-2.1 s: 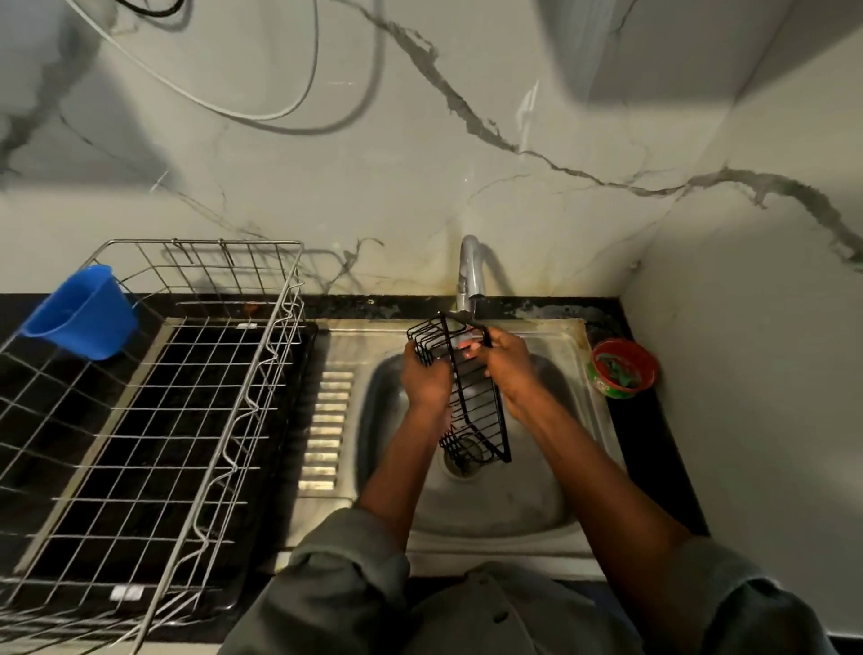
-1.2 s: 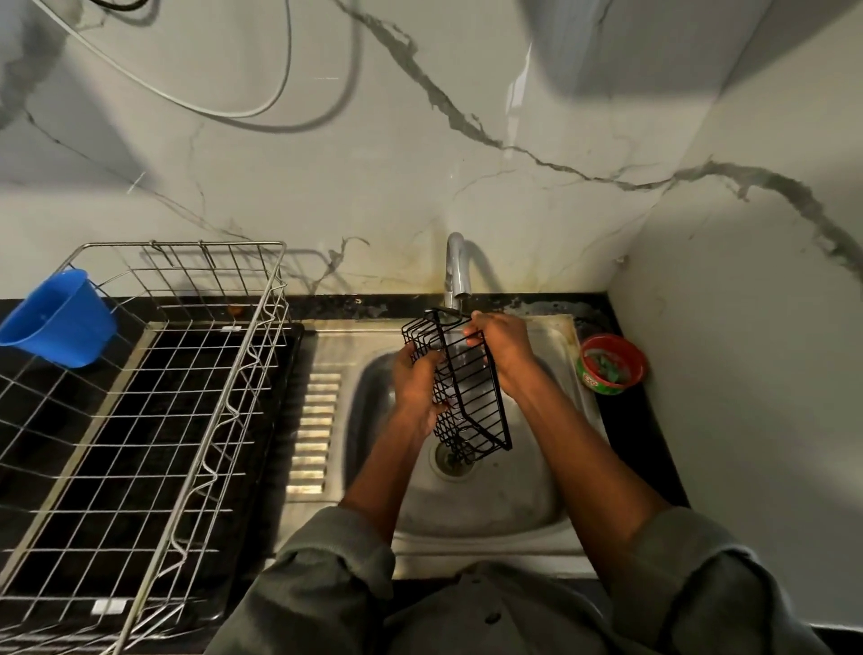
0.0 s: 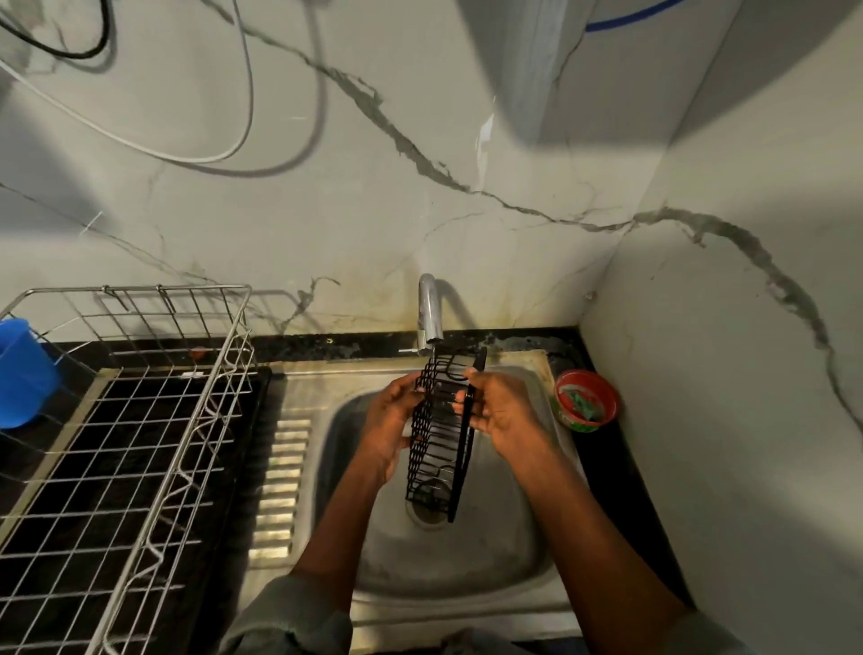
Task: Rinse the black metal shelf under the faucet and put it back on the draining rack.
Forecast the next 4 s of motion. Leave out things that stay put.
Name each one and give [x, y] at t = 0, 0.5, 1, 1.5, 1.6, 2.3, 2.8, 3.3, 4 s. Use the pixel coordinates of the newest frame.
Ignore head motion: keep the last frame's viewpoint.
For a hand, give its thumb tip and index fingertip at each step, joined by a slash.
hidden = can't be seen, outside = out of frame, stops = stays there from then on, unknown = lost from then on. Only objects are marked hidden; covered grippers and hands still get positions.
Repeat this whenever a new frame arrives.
black wire shelf basket: [444, 432] [474, 416] [453, 413] [428, 406] [419, 407] [453, 408] [445, 413] [478, 423] [463, 428]
left hand: [421, 393]/[429, 378] [428, 416]/[430, 390] [417, 412]/[421, 399] [385, 406]/[391, 407] [376, 409]/[377, 402] [426, 368]/[428, 358] [431, 373]/[441, 368] [455, 372]/[464, 374] [412, 384]/[432, 392]
right hand: [467, 375]/[463, 379] [465, 380]/[457, 373] [449, 380]/[442, 371] [470, 346]/[458, 369] [460, 355]/[446, 376] [458, 357]/[450, 371] [452, 370]/[445, 377] [474, 394]/[468, 400] [473, 357]/[478, 353]

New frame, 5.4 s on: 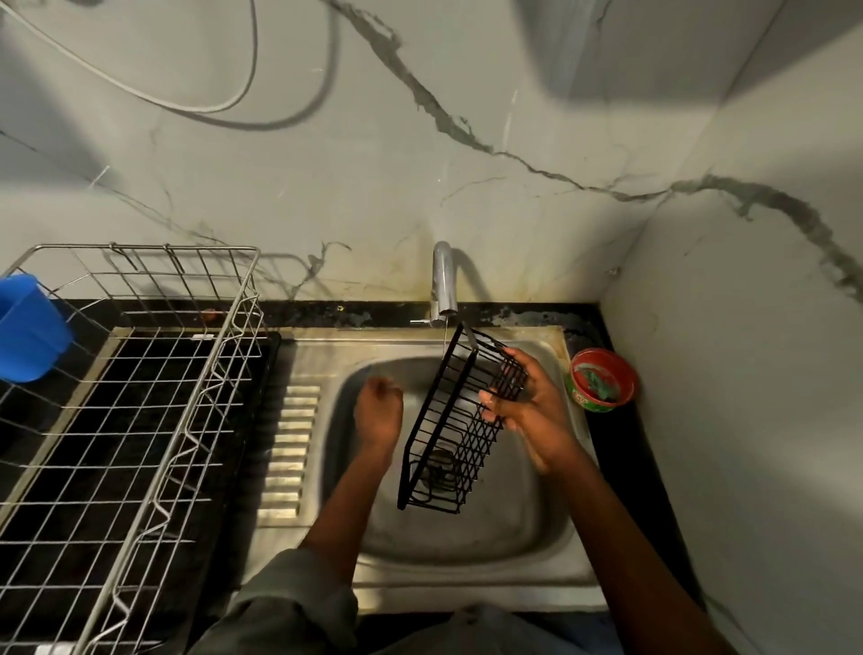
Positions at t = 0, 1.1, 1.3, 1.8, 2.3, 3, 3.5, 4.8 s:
black wire shelf basket: [460, 419] [476, 396] [485, 376] [514, 340] [513, 354] [475, 392] [452, 384] [470, 392]
left hand: [399, 388]/[401, 385] [403, 423]/[410, 422] [413, 403]/[421, 398] [438, 356]/[447, 348] [432, 350]/[429, 323] [402, 395]/[403, 387] [377, 400]/[376, 369] [418, 414]/[431, 419]
right hand: [484, 405]/[502, 353] [508, 376]/[526, 336] [513, 369]/[537, 329] [546, 380]/[575, 324] [581, 389]/[572, 381] [556, 399]/[536, 393] [535, 374]/[523, 387] [515, 351]/[520, 347]

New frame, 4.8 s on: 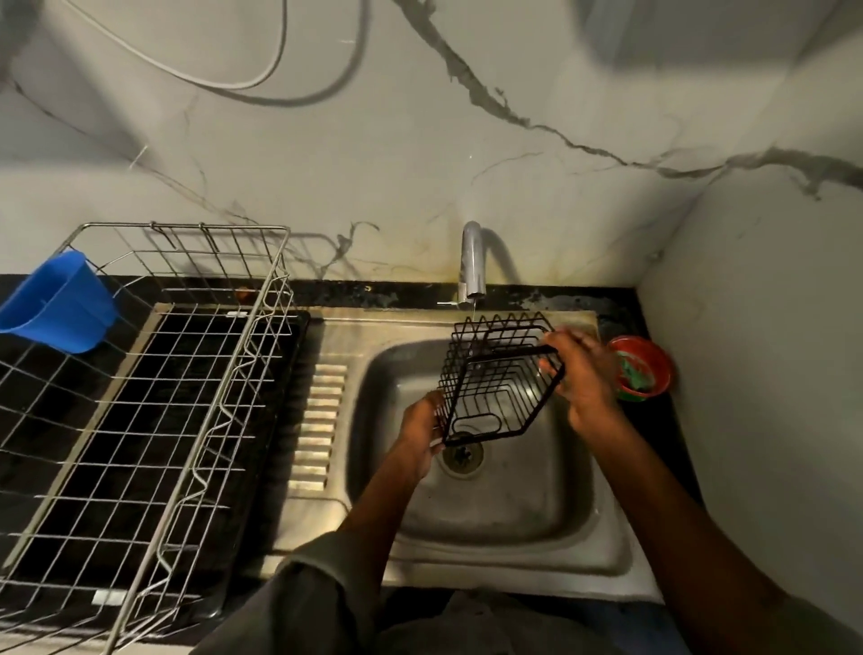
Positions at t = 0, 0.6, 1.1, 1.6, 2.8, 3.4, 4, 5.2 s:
black wire shelf basket: [496, 377] [492, 389] [495, 396] [471, 420] [467, 395] [531, 382] [521, 365] [497, 386]
left hand: [443, 397]/[455, 403] [446, 375]/[452, 371] [458, 343]/[464, 360] [442, 375]/[445, 387] [422, 388]/[424, 367] [485, 367]/[482, 355] [459, 395]/[489, 400] unknown
right hand: [544, 337]/[550, 333] [518, 323]/[535, 329] [536, 329]/[566, 331] [544, 347]/[544, 380] [501, 377]/[508, 337] [555, 362]/[588, 363] [521, 377]/[554, 387] [541, 345]/[535, 354]

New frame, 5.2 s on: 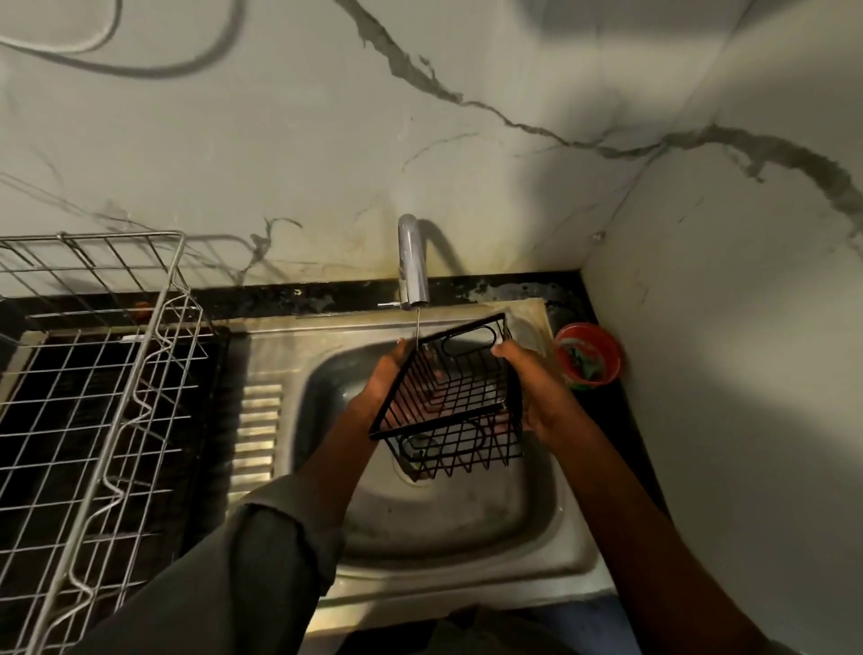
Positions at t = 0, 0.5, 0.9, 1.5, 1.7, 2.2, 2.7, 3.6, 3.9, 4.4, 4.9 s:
black wire shelf basket: [452, 398] [434, 414] [398, 441] [434, 407] [444, 385] [484, 429] [471, 419] [377, 436] [360, 433] [388, 416] [444, 413]
right hand: [494, 351]/[489, 358] [479, 395]/[479, 377] [423, 406]/[413, 407] [472, 364]/[460, 382] [472, 355]/[473, 365] [504, 401]/[501, 425] [487, 391]/[485, 415] [442, 353]/[435, 337] [383, 323]/[381, 330] [403, 374]/[401, 343] [484, 403]/[472, 355]

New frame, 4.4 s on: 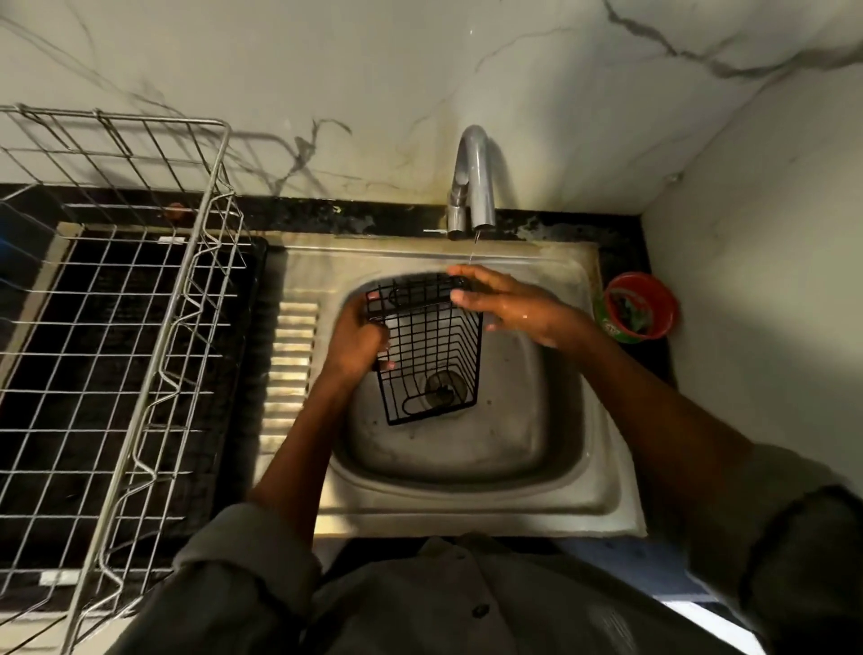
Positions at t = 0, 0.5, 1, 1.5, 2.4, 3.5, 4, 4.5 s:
black wire shelf basket: [426, 346] [487, 349] [502, 346] [495, 339] [451, 369] [456, 376] [182, 243] outside
chrome faucet lever: [433, 231] [433, 231] [447, 218] [453, 231] stops
left hand: [380, 336]/[383, 292] [421, 234]/[427, 236] [444, 199]/[455, 217] [419, 312]/[466, 332] [333, 312]/[375, 346] [379, 312]/[337, 286] [28, 252]/[69, 175] outside
right hand: [451, 304]/[448, 273] [529, 344]/[526, 291] [537, 355]/[556, 309] [479, 371]/[540, 324] [541, 364]/[528, 362] [566, 351]/[549, 334] [296, 97]/[382, 98] outside/[57, 288]

